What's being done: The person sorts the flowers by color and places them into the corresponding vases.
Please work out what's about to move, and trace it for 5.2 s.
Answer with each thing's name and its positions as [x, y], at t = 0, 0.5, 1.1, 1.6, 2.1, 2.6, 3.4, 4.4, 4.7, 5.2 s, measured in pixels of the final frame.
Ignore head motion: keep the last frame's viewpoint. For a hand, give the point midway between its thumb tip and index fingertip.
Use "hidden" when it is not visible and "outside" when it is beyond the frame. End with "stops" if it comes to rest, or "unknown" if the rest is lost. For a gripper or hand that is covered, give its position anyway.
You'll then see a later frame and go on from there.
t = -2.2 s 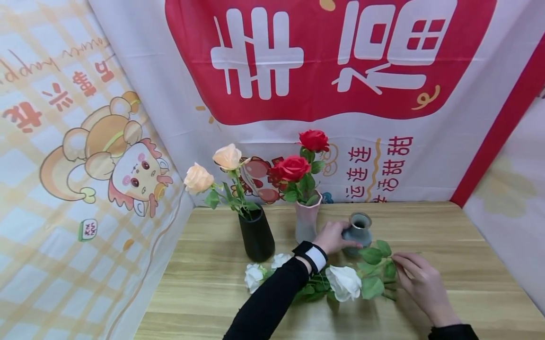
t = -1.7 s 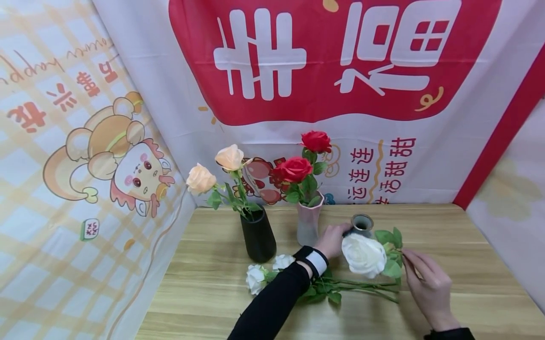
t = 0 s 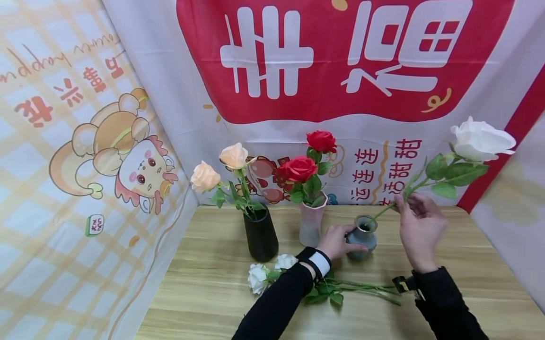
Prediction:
white rose: [441, 173] [380, 183] [358, 185] [354, 189] [351, 196] stops
right hand: [395, 195] [369, 203] [358, 209] [356, 211] [367, 220] [364, 255] [341, 278] [342, 284] stops

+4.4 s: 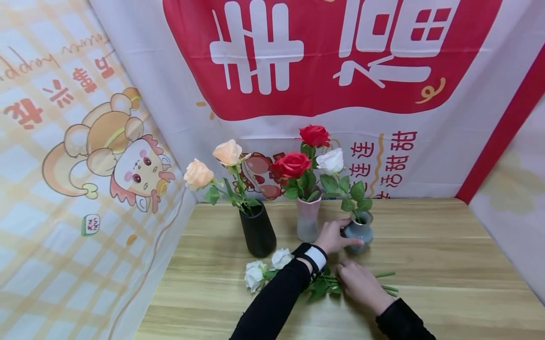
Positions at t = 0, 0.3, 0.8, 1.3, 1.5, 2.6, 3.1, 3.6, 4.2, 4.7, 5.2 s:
white rose: [325, 271] [325, 271] [327, 272] [335, 275] [343, 275] [373, 273] [376, 259] [382, 234] [410, 204] [426, 176] [436, 168]
right hand: [339, 278] [339, 279] [337, 282] [351, 285] [360, 281] [393, 273] [398, 261] [392, 246] [389, 233] [392, 210] [395, 194]

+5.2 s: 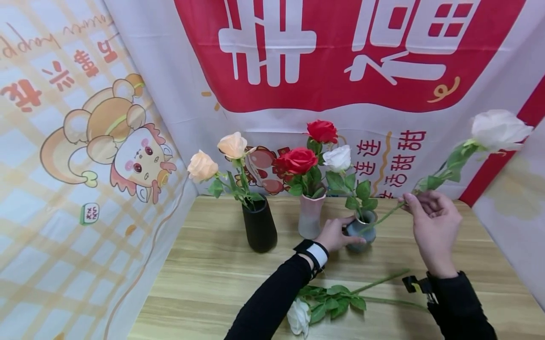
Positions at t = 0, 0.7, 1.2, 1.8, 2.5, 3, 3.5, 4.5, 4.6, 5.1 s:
white rose: [447, 170] [419, 168] [371, 175] [371, 181] [370, 187] stops
right hand: [405, 195] [390, 190] [364, 196] [364, 201] [370, 220] [369, 245] [355, 291] [347, 301] [348, 298] [349, 288]

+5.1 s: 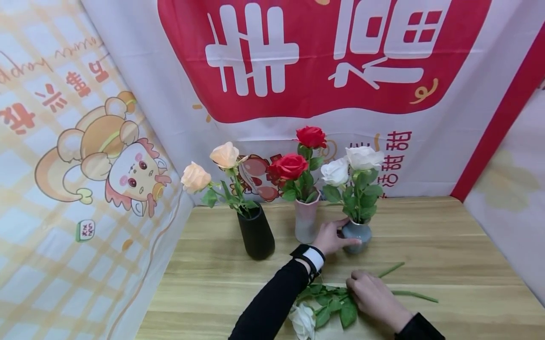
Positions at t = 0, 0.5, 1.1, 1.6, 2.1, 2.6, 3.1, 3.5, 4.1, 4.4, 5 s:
white rose: [341, 292] [342, 293] [352, 290] [356, 286] [363, 262] [386, 237] [405, 209] [449, 187] [470, 179] [482, 180] [404, 178]
left hand: [352, 228] [352, 228] [352, 227] [351, 228] [352, 228] [342, 232] [351, 228] stops
right hand: [346, 289] [353, 291] [365, 281] [374, 265] [380, 248] [389, 240] [389, 231] [399, 219] [418, 196] [431, 189] [373, 200]

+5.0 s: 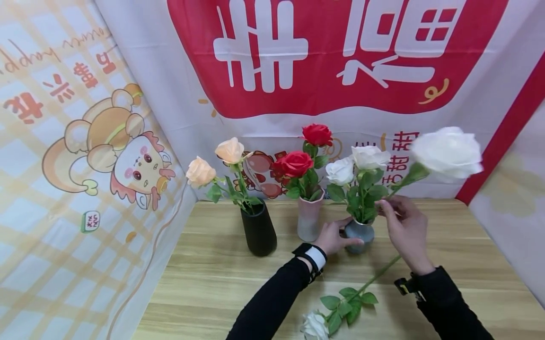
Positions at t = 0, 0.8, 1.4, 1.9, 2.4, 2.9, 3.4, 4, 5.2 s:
white rose: [410, 179] [353, 189] stops
white rose: [349, 301] [349, 301] [349, 301] [349, 301] [349, 302] [351, 301] [351, 301] [354, 302] [361, 275]
right hand: [378, 201] [353, 215] [360, 235] [352, 256] [353, 291] [363, 287] [364, 288] [366, 285] [372, 256]

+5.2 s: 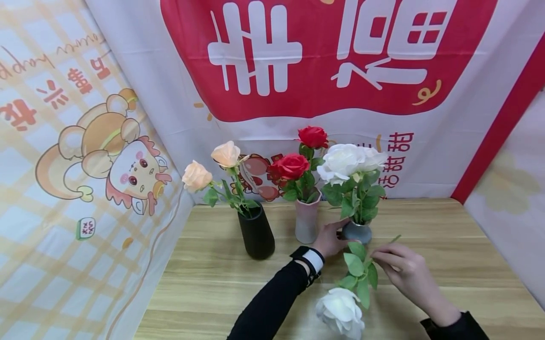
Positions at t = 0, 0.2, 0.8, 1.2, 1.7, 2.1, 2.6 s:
white rose: [358, 276] [365, 265] [413, 225] [440, 199] [452, 183] [427, 171] hidden
right hand: [369, 257] [374, 251] [401, 220] [402, 217] [403, 202] [389, 195] unknown

